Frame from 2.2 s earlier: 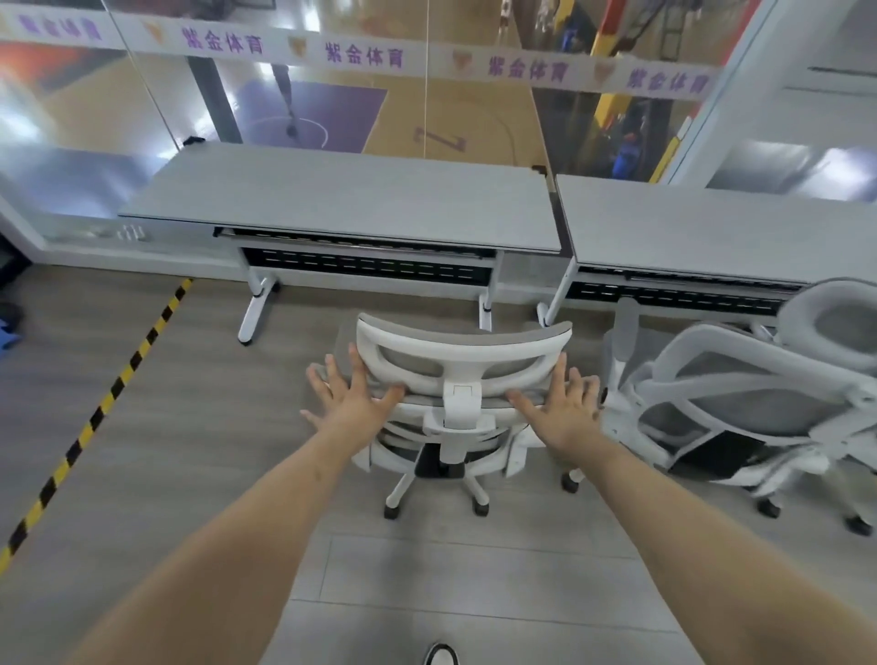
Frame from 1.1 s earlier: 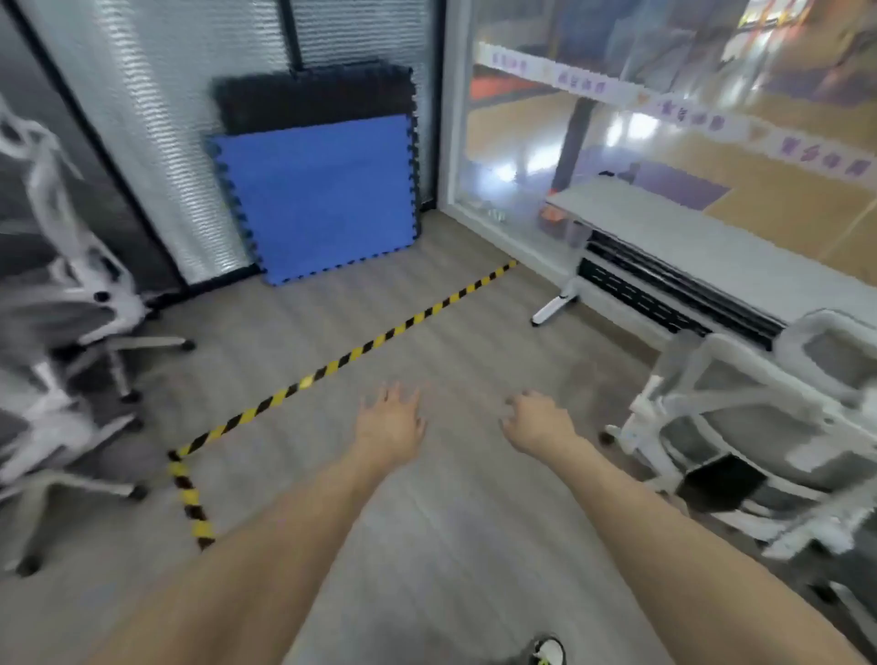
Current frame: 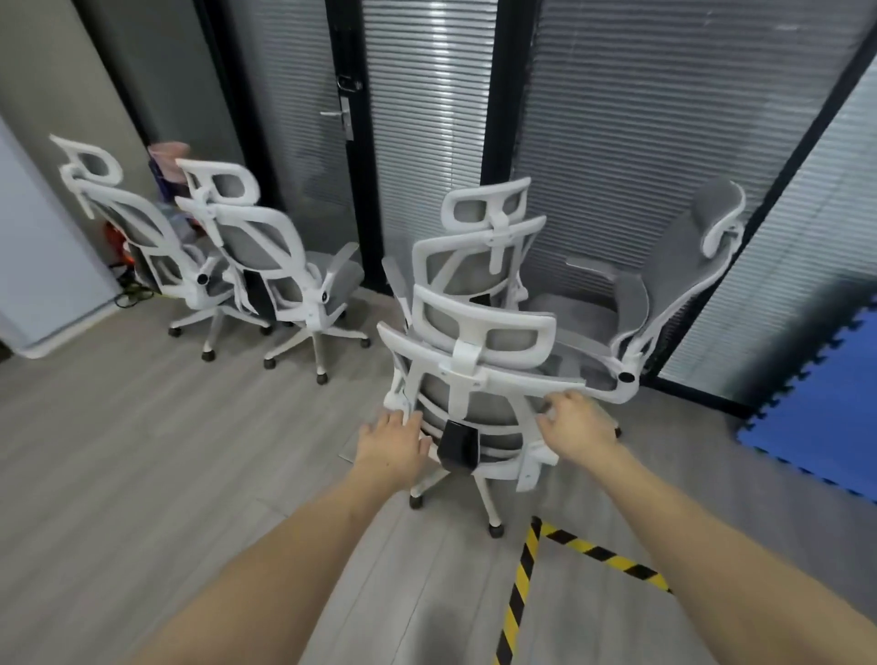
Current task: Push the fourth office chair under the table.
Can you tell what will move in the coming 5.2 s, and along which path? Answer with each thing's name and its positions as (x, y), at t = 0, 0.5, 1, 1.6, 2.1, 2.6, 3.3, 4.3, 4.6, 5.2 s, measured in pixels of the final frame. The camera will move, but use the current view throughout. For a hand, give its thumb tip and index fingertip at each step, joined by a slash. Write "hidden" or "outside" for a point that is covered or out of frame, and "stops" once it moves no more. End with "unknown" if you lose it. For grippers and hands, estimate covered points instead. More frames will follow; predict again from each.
white mesh office chair: (469, 404) (452, 366) (435, 378) (369, 469) (297, 511) (269, 523) outside outside outside hidden
left hand: (426, 433)/(415, 414) (411, 357)/(419, 331) (394, 374)/(409, 349) (326, 438)/(355, 413) (299, 434)/(334, 395) (271, 459)/(354, 417) (423, 645)/(516, 569) outside outside outside
right hand: (542, 414)/(548, 406) (492, 391)/(510, 360) (474, 409)/(502, 383) (391, 514)/(432, 501) (282, 576)/(329, 628) (240, 581)/outside outside unknown

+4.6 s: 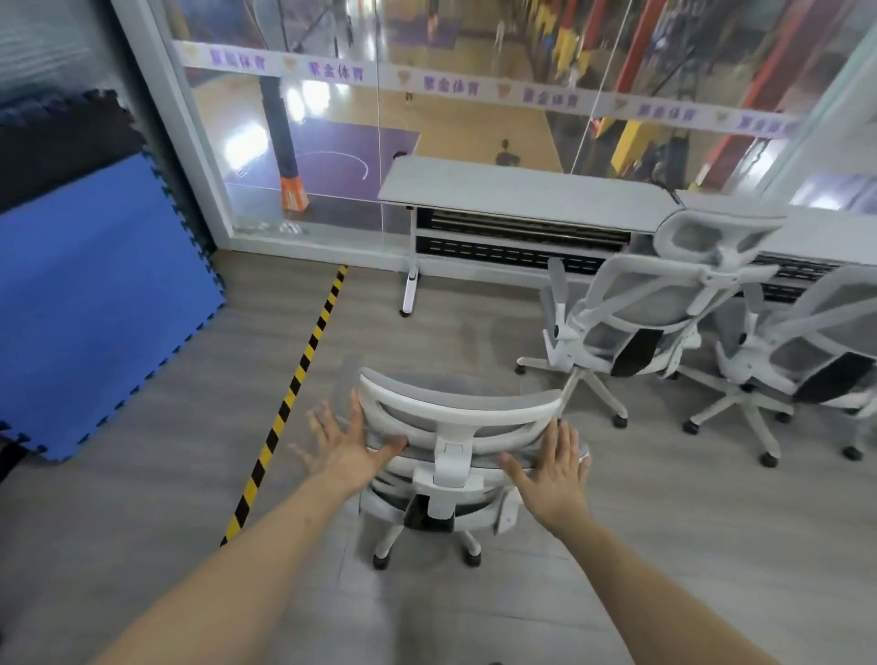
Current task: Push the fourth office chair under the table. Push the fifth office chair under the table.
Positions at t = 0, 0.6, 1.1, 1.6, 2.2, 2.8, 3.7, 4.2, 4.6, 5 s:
white mesh office chair: (441, 463) (462, 304) (464, 254) (421, 309) stops
left hand: (410, 433)/(352, 388) (428, 283)/(398, 272) (435, 244)/(428, 233) (418, 267)/(409, 263) (122, 553)/(111, 565) outside outside outside outside outside
right hand: (506, 452)/(556, 417) (504, 285)/(530, 271) (503, 270)/(505, 240) (471, 268)/(471, 265) (194, 441)/(182, 428) outside outside outside outside outside

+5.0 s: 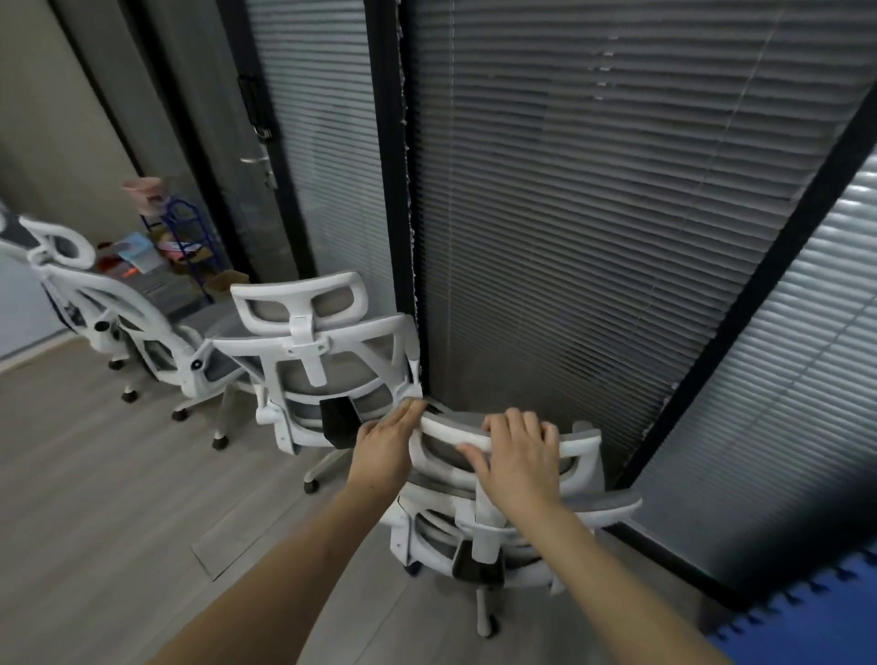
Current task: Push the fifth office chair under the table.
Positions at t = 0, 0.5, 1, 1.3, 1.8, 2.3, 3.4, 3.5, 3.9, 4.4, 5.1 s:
white mesh office chair: (493, 510) (471, 529) (472, 518) (465, 526) (431, 575) outside outside outside outside hidden hidden
left hand: (395, 442)/(422, 397) (396, 461)/(382, 417) (414, 473)/(386, 427) (404, 481)/(382, 431) (356, 511)/(362, 445) outside/(266, 560) outside outside unknown
right hand: (464, 441)/(492, 435) (498, 499)/(554, 459) (515, 523)/(596, 494) (503, 540)/(589, 517) (414, 625)/(527, 645) outside unknown

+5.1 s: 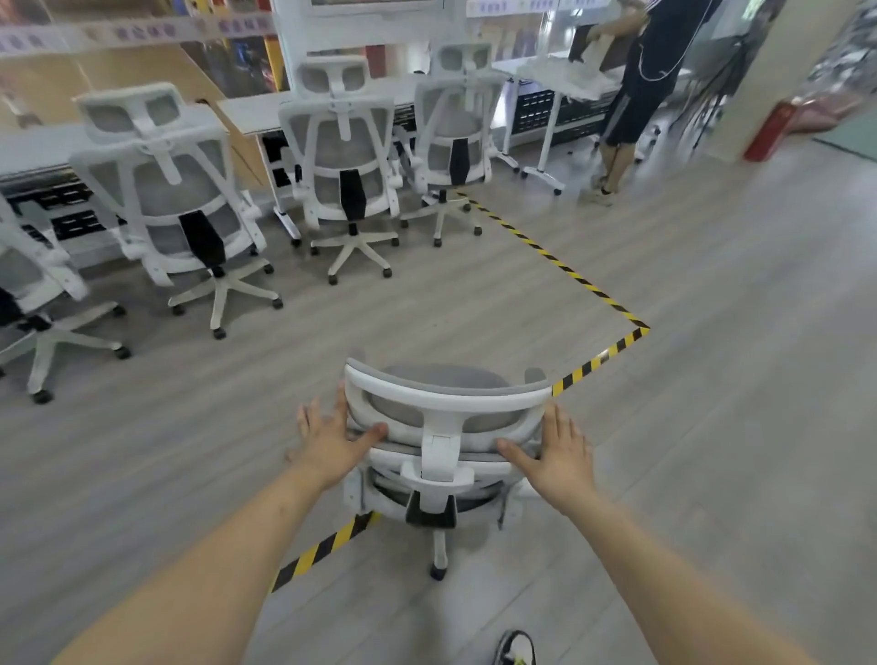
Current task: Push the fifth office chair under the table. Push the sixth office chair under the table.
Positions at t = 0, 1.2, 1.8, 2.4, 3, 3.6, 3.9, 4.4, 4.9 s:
white mesh office chair: (438, 455) (520, 170) (548, 122) (555, 113) (560, 124) hidden hidden hidden hidden
left hand: (385, 421)/(340, 384) (493, 172)/(466, 163) (523, 126)/(492, 120) (528, 114)/(503, 111) (498, 163)/(477, 169) (289, 400)/(251, 436) outside unknown
right hand: (503, 439)/(549, 397) (552, 179)/(576, 179) (568, 131)/(583, 132) (572, 119)/(578, 121) (523, 165)/(516, 159) (304, 331)/(271, 330) outside unknown

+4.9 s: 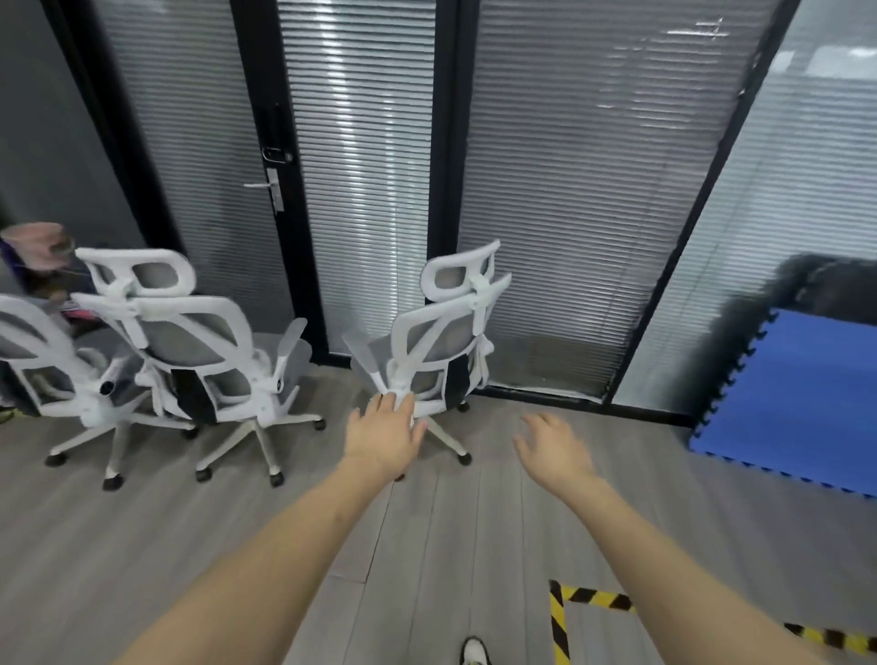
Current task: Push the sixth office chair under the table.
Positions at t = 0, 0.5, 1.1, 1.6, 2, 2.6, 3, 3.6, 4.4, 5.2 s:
white mesh office chair: (438, 350) (438, 350) (437, 355) (428, 359) (419, 360) (412, 359) (409, 371) (378, 452) outside hidden
left hand: (419, 419)/(408, 398) (455, 310)/(442, 300) (449, 309)/(432, 303) (404, 310)/(397, 303) (376, 303)/(368, 295) (383, 304)/(357, 294) (372, 314)/(351, 305) (315, 385)/(319, 356) outside/(250, 664) unknown
right hand: (518, 437)/(524, 417) (500, 302)/(501, 291) (487, 311)/(479, 292) (455, 318)/(451, 312) (445, 307)/(457, 304) (440, 302)/(468, 299) (433, 320)/(467, 318) (373, 423)/(435, 430) outside unknown

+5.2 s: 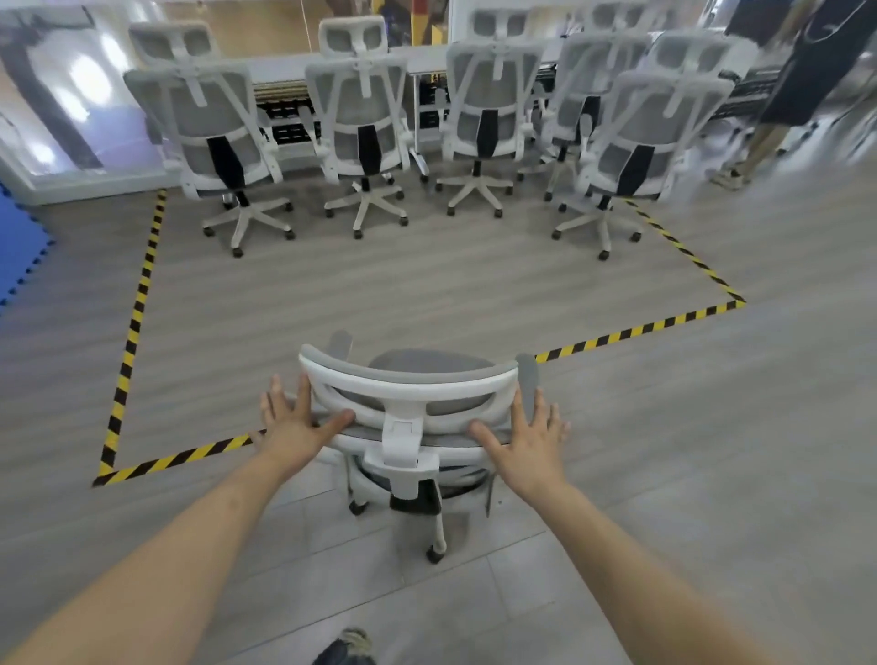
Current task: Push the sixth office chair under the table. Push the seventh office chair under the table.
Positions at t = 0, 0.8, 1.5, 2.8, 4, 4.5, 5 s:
white mesh office chair: (411, 441) (501, 215) (545, 106) (549, 85) hidden hidden hidden
left hand: (356, 411)/(307, 374) (468, 208)/(435, 193) (520, 107)/(495, 91) (486, 125)/(467, 127) outside unknown
right hand: (475, 420)/(517, 386) (541, 212)/(569, 207) (569, 107)/(584, 105) (514, 120)/(514, 128) outside unknown

